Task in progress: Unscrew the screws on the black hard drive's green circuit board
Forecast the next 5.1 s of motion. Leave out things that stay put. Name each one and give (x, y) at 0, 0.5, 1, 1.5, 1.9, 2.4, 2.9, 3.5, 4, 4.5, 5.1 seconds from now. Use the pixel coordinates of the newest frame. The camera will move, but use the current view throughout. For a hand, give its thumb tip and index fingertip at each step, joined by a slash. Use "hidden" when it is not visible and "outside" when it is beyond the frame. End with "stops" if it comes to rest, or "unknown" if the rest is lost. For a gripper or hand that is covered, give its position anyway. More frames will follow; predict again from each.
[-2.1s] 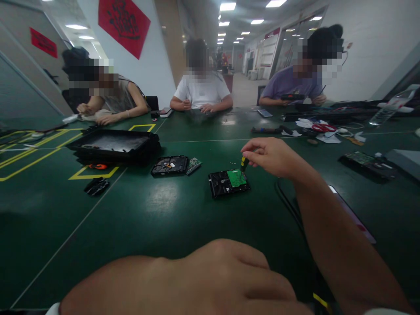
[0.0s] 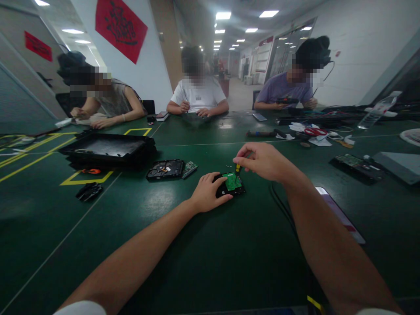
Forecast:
left hand: (231, 196)/(227, 177) (231, 197)/(227, 177) (231, 197)/(228, 177) (231, 197)/(228, 177) (231, 195)/(227, 176) (220, 181)/(221, 185) (221, 183)/(222, 186) (222, 184)/(222, 185) (222, 186)/(226, 182) (223, 187)/(227, 182) (226, 188)/(227, 181)
right hand: (234, 160)/(238, 160) (235, 156)/(234, 161) (235, 159)/(239, 158) (234, 156)/(235, 159) (238, 156)/(239, 158) (237, 156)/(239, 158) (238, 155)/(239, 157) (237, 160)/(236, 157) (238, 152)/(236, 156) (239, 152)/(237, 156) (237, 155)/(236, 157)

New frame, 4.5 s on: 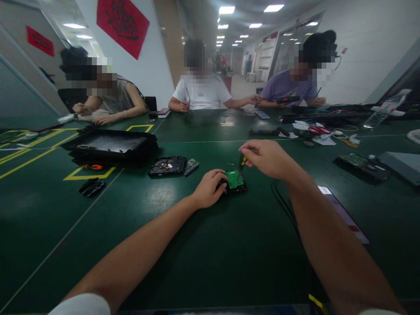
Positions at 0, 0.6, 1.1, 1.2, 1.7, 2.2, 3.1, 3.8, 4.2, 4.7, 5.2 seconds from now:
right hand: (242, 150)/(240, 154) (240, 152)/(239, 155) (239, 162)/(237, 157) (239, 162)/(236, 157) (238, 163)/(234, 158) (235, 163)/(233, 158) (237, 157)/(238, 156) (237, 156)/(240, 156) (241, 154)/(239, 155) (241, 153)/(240, 154) (238, 157)/(246, 158)

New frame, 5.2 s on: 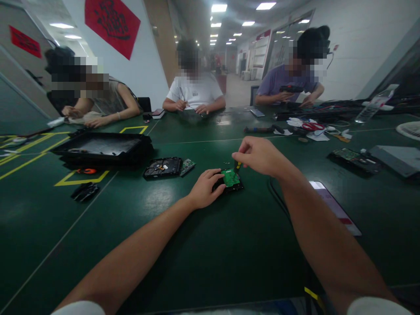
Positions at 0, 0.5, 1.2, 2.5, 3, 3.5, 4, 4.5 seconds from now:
right hand: (232, 156)/(240, 157) (230, 151)/(229, 157) (229, 156)/(233, 160) (235, 155)/(229, 155) (234, 154)/(228, 153) (233, 155)/(229, 155) (234, 156)/(233, 157) (232, 155)/(229, 155)

